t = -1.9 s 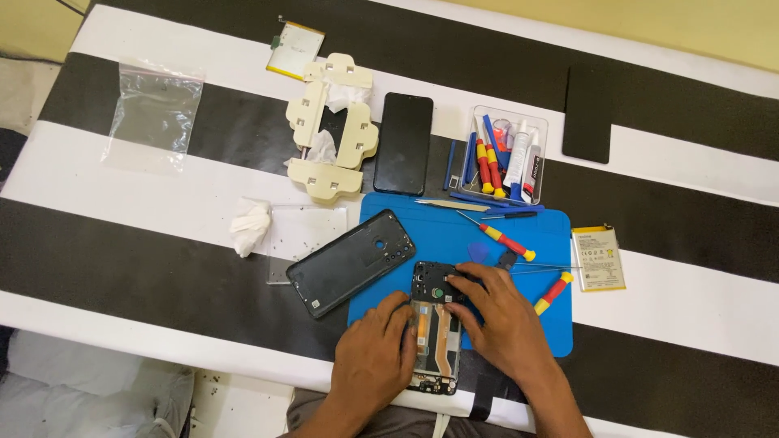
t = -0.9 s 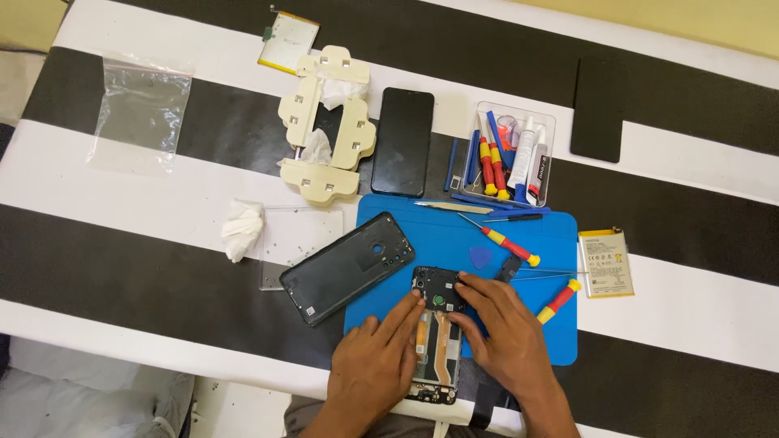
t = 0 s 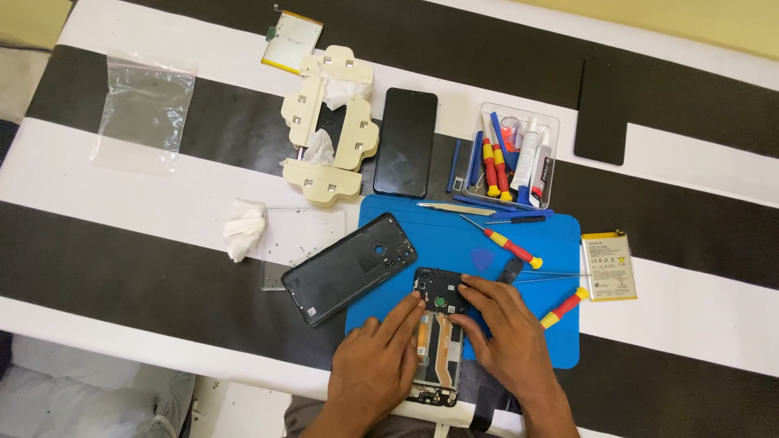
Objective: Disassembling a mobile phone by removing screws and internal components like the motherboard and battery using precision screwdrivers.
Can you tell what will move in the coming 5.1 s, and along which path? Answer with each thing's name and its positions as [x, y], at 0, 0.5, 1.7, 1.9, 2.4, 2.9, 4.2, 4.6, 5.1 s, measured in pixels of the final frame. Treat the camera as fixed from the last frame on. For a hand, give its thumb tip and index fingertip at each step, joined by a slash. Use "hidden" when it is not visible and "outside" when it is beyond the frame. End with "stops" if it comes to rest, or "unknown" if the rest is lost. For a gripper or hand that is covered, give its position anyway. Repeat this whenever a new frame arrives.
red and yellow precision screwdriver: [564, 308] [564, 308] [562, 312] [525, 361] [496, 322] [464, 258] [450, 265] [429, 268] [437, 265]
black motherboard cover plate: [438, 291] [432, 322] [424, 322] stops
left hand: [411, 340]/[421, 303] [418, 348]/[424, 320] [441, 382]/[454, 349] [465, 379]/[469, 336] [447, 351]/[452, 338] [404, 309]/[409, 285] [407, 309]/[409, 279] [405, 308]/[410, 281] [449, 280]/[425, 257]
right hand: [451, 320]/[459, 287] [469, 333]/[477, 291] [575, 334]/[573, 316] [546, 383]/[536, 372] [498, 325]/[524, 294] [462, 263]/[487, 237] [436, 274]/[459, 250] [444, 268]/[425, 250] [438, 275]/[435, 251]

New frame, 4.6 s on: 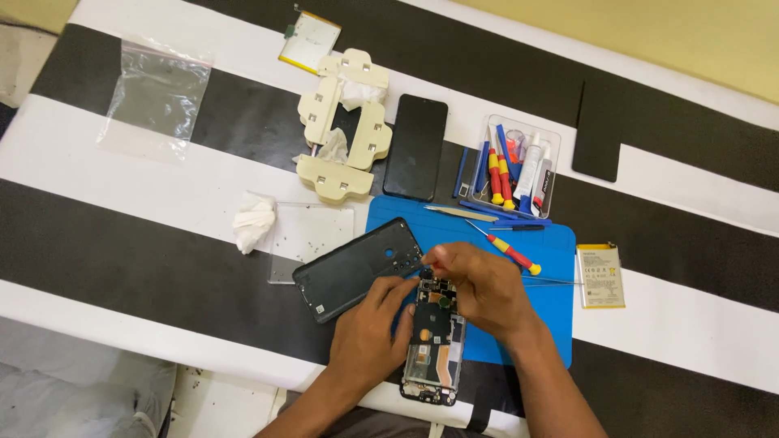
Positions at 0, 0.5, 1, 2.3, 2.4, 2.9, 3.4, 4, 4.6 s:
red and yellow precision screwdriver: [439, 268] [449, 263] [446, 262] [450, 258] [445, 262] [428, 245] stops
metal tweezers: [551, 281] [551, 281] [551, 281] [551, 281] [551, 281] [551, 281] [566, 297] [541, 292] [512, 285]
small black speaker module: [516, 288] [516, 288] [516, 288] [516, 288] [516, 288] [516, 288] [516, 288] [532, 303] [535, 299]
left hand: [410, 307]/[416, 281] [457, 281]/[434, 258] [450, 264]/[451, 259] [450, 254]/[464, 248] [460, 280]/[461, 247] [452, 259]/[458, 239] [439, 253]/[455, 242] [438, 255]/[450, 257] [439, 255]/[448, 257]
right hand: [450, 269]/[438, 249] [449, 274]/[451, 250] [444, 265]/[441, 250] [449, 259]/[445, 246] [446, 259]/[439, 248] [564, 292]/[560, 267] [583, 307]/[581, 299] [567, 325]/[544, 280] [524, 300]/[519, 279]

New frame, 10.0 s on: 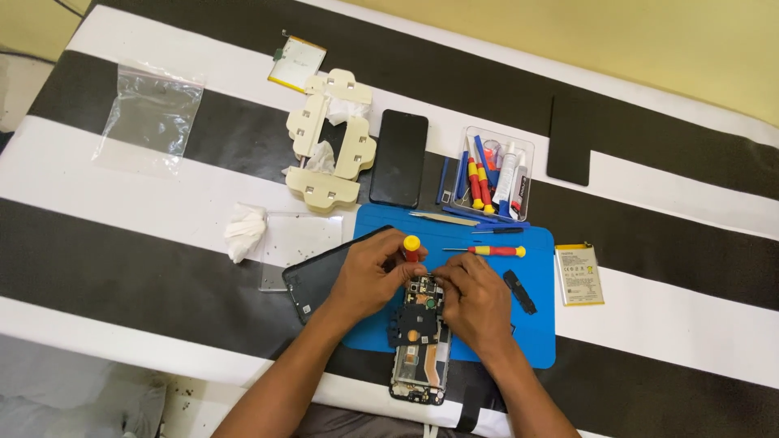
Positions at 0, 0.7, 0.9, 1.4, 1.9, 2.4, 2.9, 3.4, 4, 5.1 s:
red and yellow precision screwdriver: [413, 253] [349, 251] [257, 275] [221, 279] [335, 275] [377, 325] [385, 302] [385, 300] [399, 276] [402, 278]
black motherboard cover plate: [416, 325] [416, 325] [416, 325] [416, 325] [416, 325] [412, 325] [429, 298] stops
metal tweezers: hidden [431, 274] [389, 252] [335, 235] [495, 254] [503, 265] stops
left hand: [425, 263]/[422, 254] [374, 260]/[378, 249] [287, 276]/[294, 271] [252, 278]/[261, 269] [361, 286]/[361, 270] [381, 336]/[375, 348] [393, 320]/[394, 322] [393, 317]/[386, 289] [404, 321]/[409, 298] [409, 319]/[412, 301]
right hand: [442, 269]/[435, 278] [445, 265]/[434, 272] [405, 252]/[397, 250] [347, 235]/[339, 228] [488, 256]/[487, 243] [422, 347]/[420, 301] [437, 319]/[441, 279] [439, 318]/[436, 285] stops

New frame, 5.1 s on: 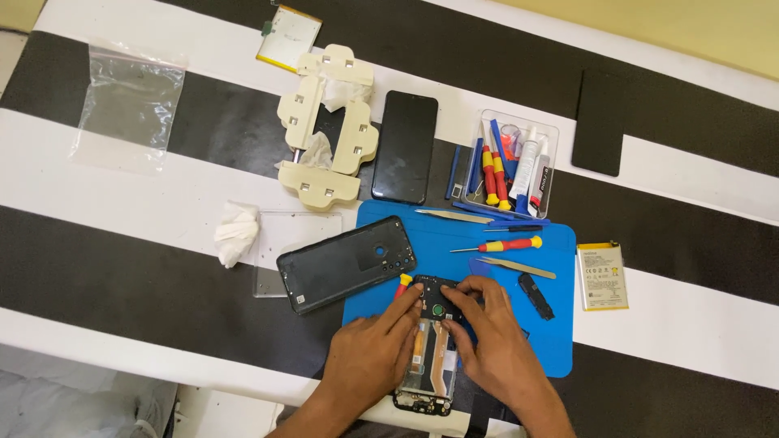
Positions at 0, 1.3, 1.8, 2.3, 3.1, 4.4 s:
left hand: [414, 327]/[418, 308] [427, 313]/[442, 307] [414, 318]/[447, 313] [416, 343]/[448, 316] [432, 352]/[451, 314] [436, 354]/[449, 316]
right hand: [445, 323]/[443, 288] [473, 323]/[468, 295] [466, 342]/[461, 316] [465, 352]/[456, 319] [503, 315]/[501, 298] [459, 326]/[466, 288]

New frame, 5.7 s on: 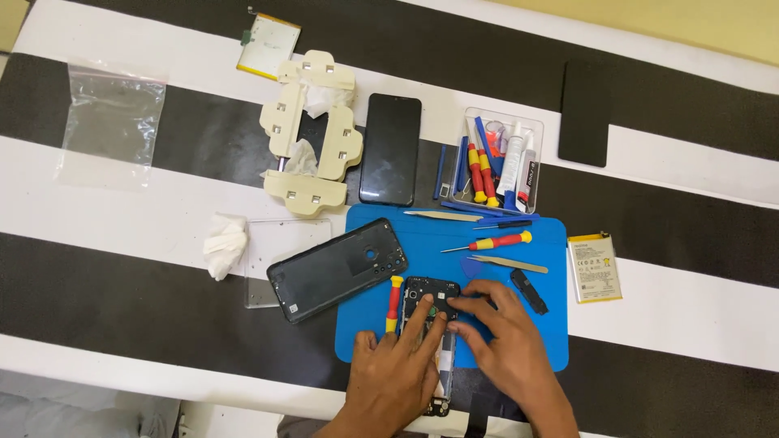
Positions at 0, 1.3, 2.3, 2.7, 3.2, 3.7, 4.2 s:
red and yellow precision screwdriver: [393, 303] [391, 312] [521, 308] [527, 347] [518, 301] [507, 292] [506, 303]
left hand: [432, 353]/[442, 315] [432, 361]/[432, 345] [436, 343]/[445, 315] [428, 341]/[445, 318] [426, 341]/[443, 320] [424, 342]/[446, 318] [421, 331]/[443, 316]
right hand: [454, 325]/[452, 302] [403, 280]/[401, 279] [528, 289]/[543, 267] [521, 347]/[544, 337] [488, 309]/[544, 279] [491, 297]/[509, 252] [490, 307]/[509, 269]

